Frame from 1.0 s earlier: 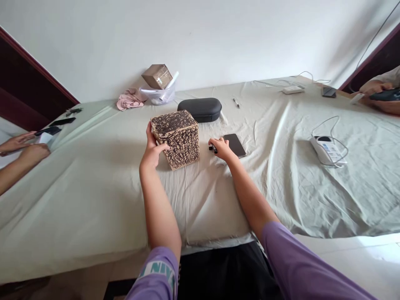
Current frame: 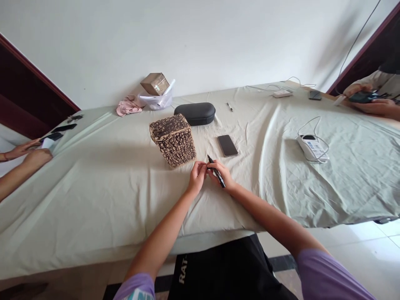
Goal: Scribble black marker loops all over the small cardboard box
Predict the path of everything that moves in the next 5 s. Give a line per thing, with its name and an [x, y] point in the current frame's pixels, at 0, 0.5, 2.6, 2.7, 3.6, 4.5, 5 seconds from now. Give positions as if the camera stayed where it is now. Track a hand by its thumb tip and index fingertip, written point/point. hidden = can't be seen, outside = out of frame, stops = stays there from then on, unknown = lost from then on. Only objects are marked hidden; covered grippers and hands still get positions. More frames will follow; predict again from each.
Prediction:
small scribbled cardboard box: [173, 140] [173, 140] [174, 136] [174, 138] [167, 126] [200, 98] [180, 121]
black marker: [217, 172] [223, 170] [218, 157] stops
black marker cap: [207, 168] [201, 163] [214, 152] stops
left hand: [206, 163]/[204, 165] [203, 163]/[205, 160] [180, 157]/[161, 141] [179, 156]/[160, 139] [160, 153]/[156, 135] [179, 136]/[168, 117] [144, 120]/[173, 131]
right hand: [208, 172]/[206, 168] [215, 168]/[219, 168] [219, 162]/[215, 157] [219, 162]/[215, 158] [195, 144]/[207, 100] [212, 125]/[251, 79] [199, 152]/[215, 83]

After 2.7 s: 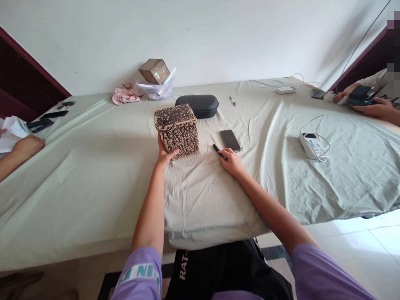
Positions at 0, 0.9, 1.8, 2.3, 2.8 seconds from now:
small scribbled cardboard box: [177, 131] [176, 118] [215, 89] [195, 113] [182, 96]
left hand: [182, 150]/[161, 131] [164, 146]/[158, 127] [184, 129]/[172, 109] [150, 110]/[177, 124] [147, 113]/[168, 112]
right hand: [221, 158]/[217, 153] [202, 138]/[215, 92] [224, 119]/[266, 71] [207, 147]/[234, 72] [201, 160]/[201, 89]

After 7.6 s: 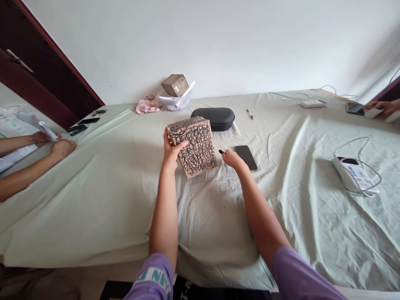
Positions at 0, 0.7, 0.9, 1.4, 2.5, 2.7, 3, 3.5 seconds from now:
small scribbled cardboard box: [193, 146] [190, 147] [190, 147] [184, 145] [182, 143] [187, 140] stops
black marker: [227, 157] [236, 166] [232, 156] [210, 155] [227, 152] [225, 156] [229, 142] [246, 150]
black marker cap: [222, 152] [222, 157] [222, 157] [222, 157] [222, 157] [221, 155] [214, 136] [197, 138]
left hand: [189, 142]/[169, 124] [180, 139]/[172, 132] [180, 139]/[172, 131] [176, 141]/[170, 134] [180, 150]/[162, 129] [178, 147]/[161, 128] [181, 134]/[176, 125] [193, 130]/[195, 135]
right hand: [224, 155]/[224, 157] [231, 164]/[226, 150] [227, 152]/[220, 148] [198, 153]/[196, 154] [221, 154]/[220, 149] [225, 158]/[221, 152] [216, 141]/[216, 136] [236, 139]/[231, 139]

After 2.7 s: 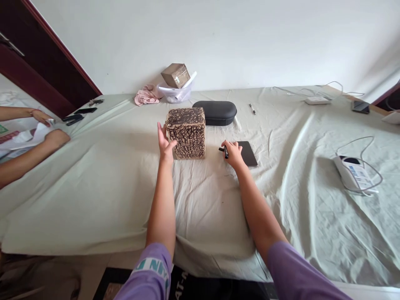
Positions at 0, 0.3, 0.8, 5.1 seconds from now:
small scribbled cardboard box: [186, 133] [188, 131] [188, 131] [177, 114]
black marker: [226, 151] [231, 136] [250, 144] [227, 142]
black marker cap: [221, 149] [216, 128] [197, 128] hidden
left hand: [177, 140]/[160, 120] [180, 126]/[175, 116] [193, 121]/[195, 127] [150, 107]/[143, 97]
right hand: [225, 153]/[221, 147] [217, 135]/[217, 130] [240, 132]/[234, 132] [193, 157]/[178, 136]

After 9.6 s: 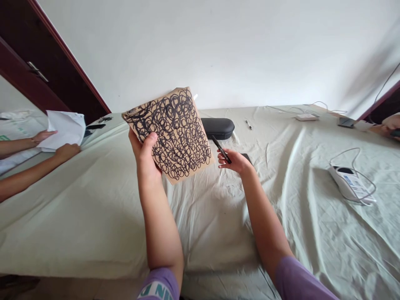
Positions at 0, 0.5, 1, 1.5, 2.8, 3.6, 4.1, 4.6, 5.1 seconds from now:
small scribbled cardboard box: [170, 133] [168, 131] [168, 130] [168, 135] [173, 135] [170, 130] [181, 142] [184, 144] [190, 149]
black marker: [222, 151] [221, 155] [223, 160] [231, 170] [226, 176] [226, 173] [222, 164] [226, 157] [232, 152]
black marker cap: [216, 142] [216, 145] [218, 156] [217, 168] [217, 168] [217, 168] [217, 168] [219, 156] [215, 145]
left hand: [157, 134]/[138, 117] [153, 132]/[139, 118] [151, 130]/[141, 122] [151, 130]/[139, 124] [155, 130]/[152, 126] [153, 130]/[140, 122] [178, 146]/[149, 130] unknown
right hand: [221, 150]/[219, 153] [216, 147]/[216, 153] [218, 160]/[219, 161] [228, 170]/[221, 161] [201, 176]/[202, 174] [201, 172]/[206, 172] [216, 167]/[215, 162] [223, 161]/[219, 153] [215, 153]/[217, 145]

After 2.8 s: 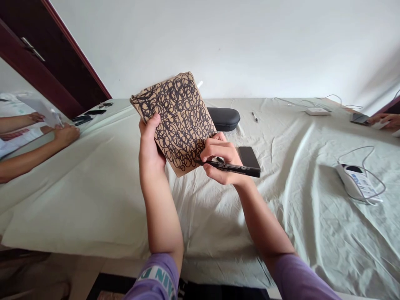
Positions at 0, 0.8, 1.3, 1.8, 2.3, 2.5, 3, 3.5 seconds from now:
small scribbled cardboard box: [177, 122] [174, 116] [184, 131] [188, 133] [196, 137] stops
black marker: [233, 167] [233, 165] [225, 156] [230, 149] [241, 142] [239, 142] [264, 138] [249, 138]
black marker cap: [220, 160] [220, 160] [220, 160] [224, 148] [223, 134] [224, 134] [216, 127] [219, 131]
left hand: [158, 116]/[154, 111] [156, 115]/[141, 106] [182, 135]/[151, 117] unknown
right hand: [206, 166]/[207, 165] [206, 162]/[211, 162] [219, 159]/[219, 153] [226, 153]/[223, 145] [222, 143]/[225, 134] [219, 142]/[225, 131] [250, 125]/[247, 130] [231, 127]/[232, 133]

